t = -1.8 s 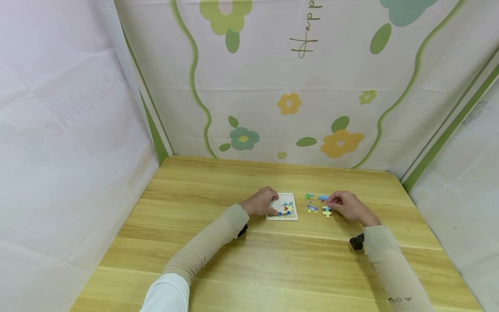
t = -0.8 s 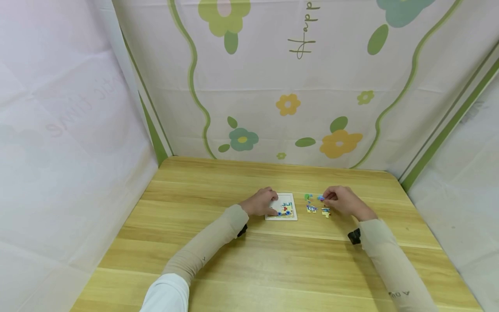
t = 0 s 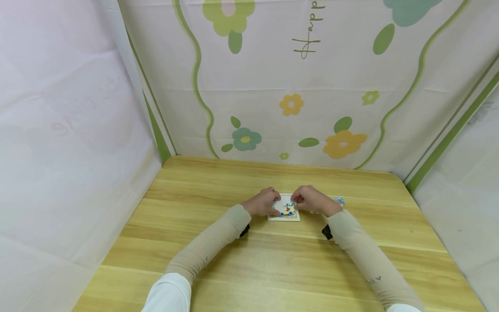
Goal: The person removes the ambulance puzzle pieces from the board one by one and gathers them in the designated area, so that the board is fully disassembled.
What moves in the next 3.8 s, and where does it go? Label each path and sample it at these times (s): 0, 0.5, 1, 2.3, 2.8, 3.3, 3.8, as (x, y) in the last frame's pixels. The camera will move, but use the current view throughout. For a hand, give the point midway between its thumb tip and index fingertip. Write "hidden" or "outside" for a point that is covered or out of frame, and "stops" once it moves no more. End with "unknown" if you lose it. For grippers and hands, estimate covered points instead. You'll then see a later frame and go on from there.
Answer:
puzzle piece with blue windows and red mark: (289, 207) (289, 207) (290, 205) (303, 202) (330, 202) (343, 208) (343, 213)
right hand: (294, 206) (294, 207) (294, 208) (307, 201) (336, 200) (348, 207) (349, 211)

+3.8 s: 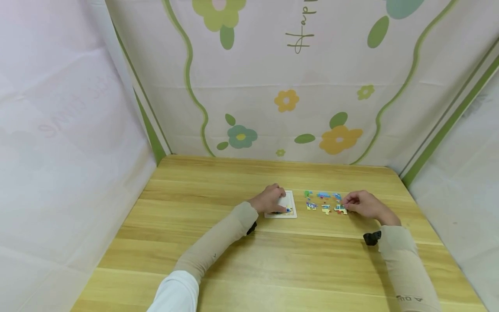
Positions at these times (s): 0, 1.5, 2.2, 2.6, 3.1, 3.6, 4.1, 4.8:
puzzle piece with dark blue and red patch: hidden (272, 211) (272, 211) (272, 211) (272, 211) (270, 209) (297, 207) (315, 221)
left hand: (287, 205) (272, 210) stops
right hand: (346, 207) (288, 208) (274, 209) (274, 210) (272, 207) (272, 206) (300, 204) (319, 219)

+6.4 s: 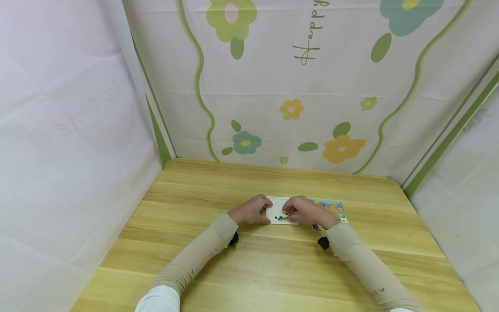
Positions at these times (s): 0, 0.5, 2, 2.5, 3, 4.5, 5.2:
puzzle piece with blue stripe and wheel: (281, 218) (282, 218) (296, 212) (325, 214) (333, 224) (330, 229) (330, 229)
right hand: (286, 218) (285, 221) (302, 212) (332, 214) (339, 224) (312, 218) (290, 217)

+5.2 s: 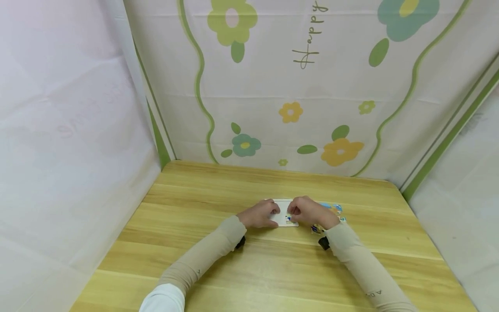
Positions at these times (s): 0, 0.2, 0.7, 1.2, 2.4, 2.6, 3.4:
corner puzzle piece with wheel: (289, 219) (290, 219) (290, 218) (292, 218) (348, 228) stops
right hand: (289, 218) (290, 219) (292, 215) (294, 215) (351, 224) (349, 227) (348, 230)

